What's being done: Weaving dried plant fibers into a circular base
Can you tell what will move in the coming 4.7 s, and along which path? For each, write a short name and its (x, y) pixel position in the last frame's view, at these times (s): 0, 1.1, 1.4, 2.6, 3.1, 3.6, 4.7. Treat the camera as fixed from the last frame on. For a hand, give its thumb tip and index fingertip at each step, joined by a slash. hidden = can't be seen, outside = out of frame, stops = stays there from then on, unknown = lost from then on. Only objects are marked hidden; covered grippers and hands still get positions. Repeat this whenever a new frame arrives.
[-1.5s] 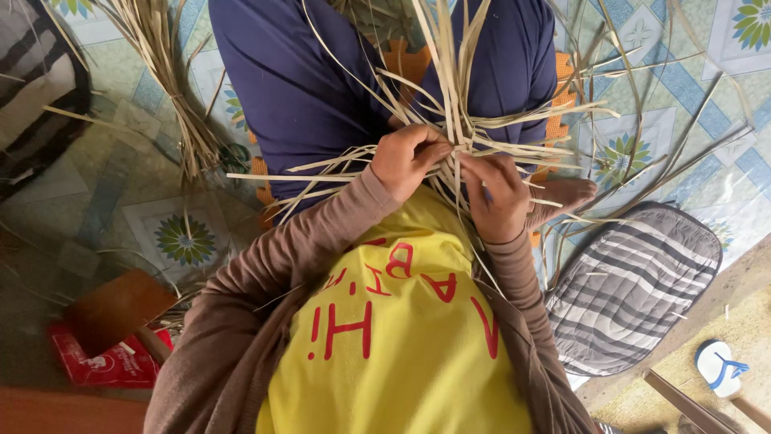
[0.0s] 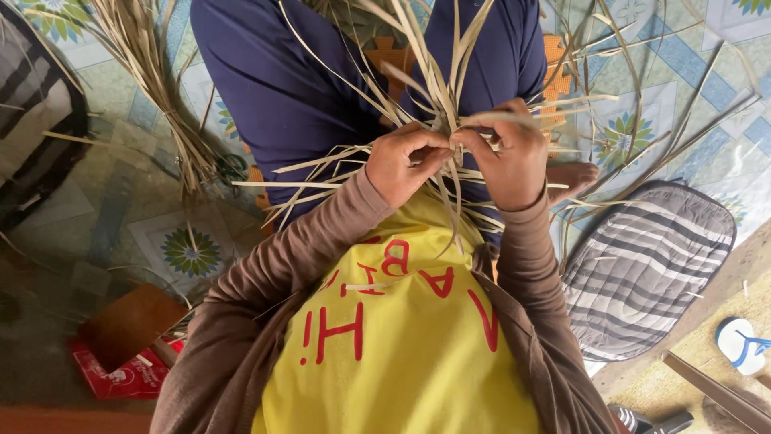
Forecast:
left hand: (447, 150)/(451, 142) (455, 156)/(451, 148) (455, 152)/(450, 145) (414, 182)/(397, 102) (439, 143)/(428, 143) (437, 139)/(431, 139) (438, 150)/(443, 147)
right hand: (448, 131)/(464, 126) (459, 159)/(465, 136) (448, 155)/(456, 144) (452, 166)/(448, 142) (458, 161)/(448, 134) (450, 158)/(444, 157) (446, 129)/(442, 133)

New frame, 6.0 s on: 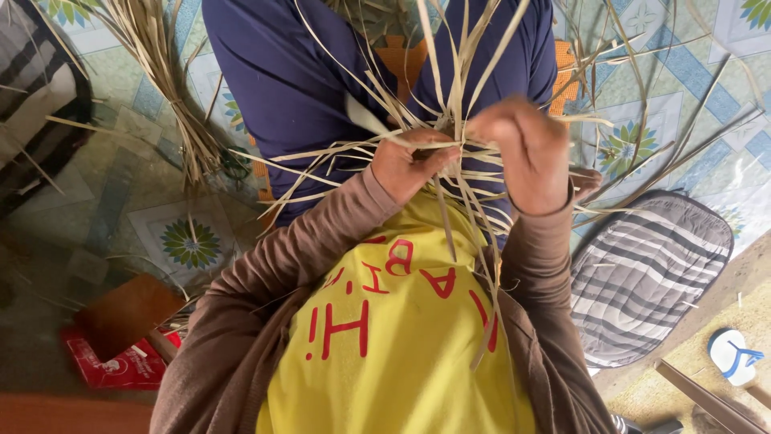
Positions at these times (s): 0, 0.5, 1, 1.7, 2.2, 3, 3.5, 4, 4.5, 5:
woven dried fiber base with loose strands: (455, 145) (453, 142) (450, 140) (450, 141) (449, 144) (471, 116) (458, 93) (427, 108) (433, 104) (439, 104)
left hand: (453, 148)/(457, 141) (442, 139)/(450, 134) (441, 149)/(456, 142) (440, 146)/(451, 139) (439, 143)/(446, 141) (461, 91)/(466, 69) (428, 166)/(440, 160) (411, 67)/(408, 65) (412, 52)/(407, 58) (418, 110)/(416, 102)
right hand: (489, 118)/(472, 126) (456, 120)/(470, 105) (451, 136)/(457, 122) (455, 137)/(461, 129) (453, 155)/(447, 153) (479, 146)/(491, 136) (480, 98)/(485, 84) (432, 153)/(415, 150) (426, 151)/(423, 145) (430, 148)/(429, 143)

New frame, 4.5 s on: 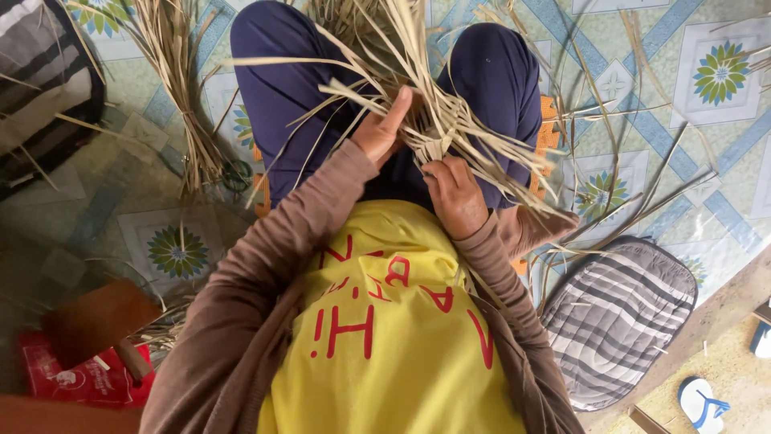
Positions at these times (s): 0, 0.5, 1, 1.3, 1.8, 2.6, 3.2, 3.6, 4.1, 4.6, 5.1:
woven dried fiber base with loose strands: (436, 130) (442, 129) (465, 136) (476, 151) (476, 158) (473, 168) (469, 167) (467, 165) (467, 160) (470, 157) (467, 163)
left hand: (422, 83)/(413, 91) (424, 132)/(423, 125) (454, 137)/(458, 138) (460, 161)/(463, 161) (455, 175)/(457, 169) (448, 184)/(451, 182) (447, 175)/(455, 170) (450, 175)/(458, 159) (455, 173)/(456, 167) stops
right hand: (426, 172)/(425, 165) (430, 170)/(430, 165) (442, 178)/(440, 170) (463, 200)/(465, 201) (563, 257)/(568, 244) (499, 144)/(489, 139) (486, 145)/(487, 147) (480, 158)/(480, 153) (470, 158)/(481, 158) (385, 256)/(377, 255) (440, 187)/(472, 148)

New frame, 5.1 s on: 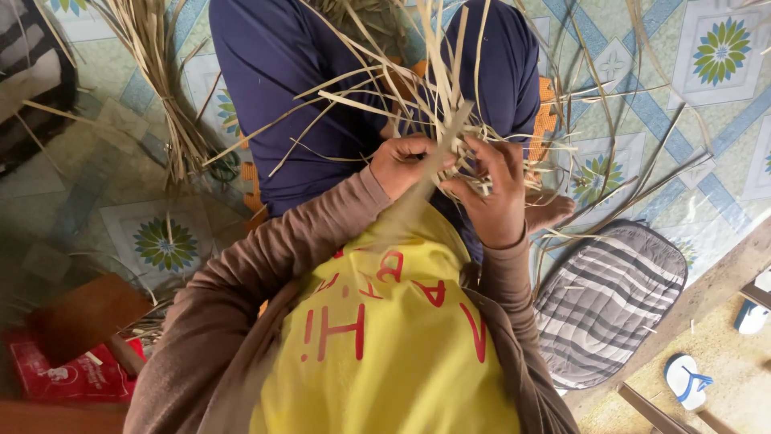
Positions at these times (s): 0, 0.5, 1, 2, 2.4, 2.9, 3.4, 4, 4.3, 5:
left hand: (452, 162)/(450, 159) (441, 161)/(442, 143) (441, 156)/(423, 152) (451, 162)/(448, 161) (460, 162)/(460, 162) (452, 158)/(457, 160) (459, 162)/(464, 165) (458, 162)/(463, 156) (452, 157)/(457, 157) (457, 162)/(457, 167)
right hand: (436, 178)/(469, 137) (447, 160)/(458, 138) (447, 159)/(451, 143) (452, 153)/(466, 143) (463, 154)/(462, 158) (463, 182)/(449, 180) (471, 166)/(464, 170) (458, 153)/(479, 153) (450, 185)/(452, 183) (480, 167)/(463, 171)

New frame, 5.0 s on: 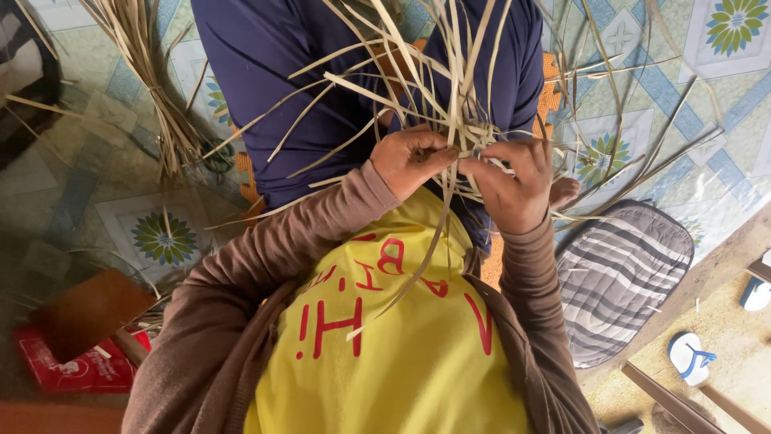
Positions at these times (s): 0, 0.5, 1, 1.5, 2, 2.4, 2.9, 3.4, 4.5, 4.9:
woven dried fiber base with loose strands: (467, 145) (471, 147) (464, 147) (456, 139) (459, 149) (459, 150) (456, 151) (459, 155) (460, 160) (444, 164)
left hand: (452, 149)/(452, 154) (450, 151)/(448, 155) (450, 152)/(455, 145) (445, 161)/(439, 151) (446, 156)/(442, 150) (449, 160)/(443, 162) (456, 163)/(451, 166) (442, 170)/(444, 167) (456, 171)/(435, 180) (412, 183)/(431, 155)
right hand: (476, 154)/(458, 158) (530, 106)/(505, 112) (454, 142)/(467, 137) (431, 194)/(438, 190) (462, 188)/(470, 173) (448, 170)/(468, 166) (474, 158)/(459, 164) (728, 135)/(725, 131) (402, 200)/(391, 196) (422, 184)/(445, 150)

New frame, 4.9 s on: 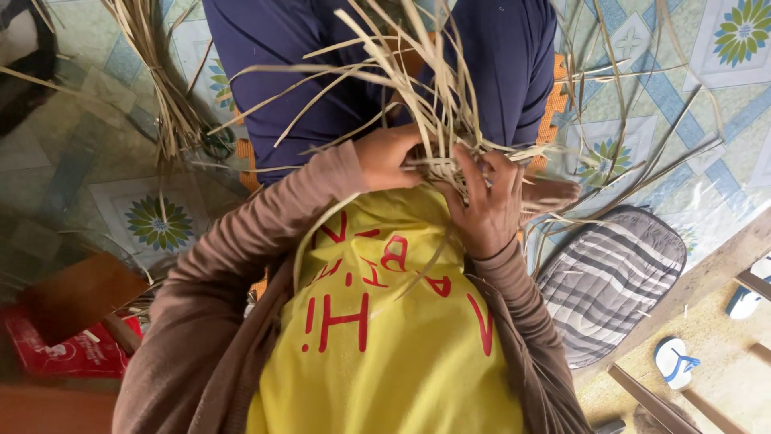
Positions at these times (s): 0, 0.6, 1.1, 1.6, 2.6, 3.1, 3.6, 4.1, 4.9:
woven dried fiber base with loose strands: (455, 159) (454, 158) (458, 156) (464, 152) (468, 151) (469, 149) (467, 150) (466, 153) (463, 155)
left hand: (420, 177)/(441, 149) (393, 166)/(382, 124) (449, 156)/(432, 156) (456, 147)/(454, 151) (455, 153)/(458, 153) (457, 162)/(459, 161) (460, 158)/(461, 152) stops
right hand: (434, 178)/(459, 145) (446, 172)/(454, 144) (450, 177)/(463, 152) (474, 165)/(454, 166) (470, 152)/(474, 149) (479, 158)/(474, 155) (469, 153)/(475, 153) (479, 164)/(470, 161) (470, 140)/(478, 137)

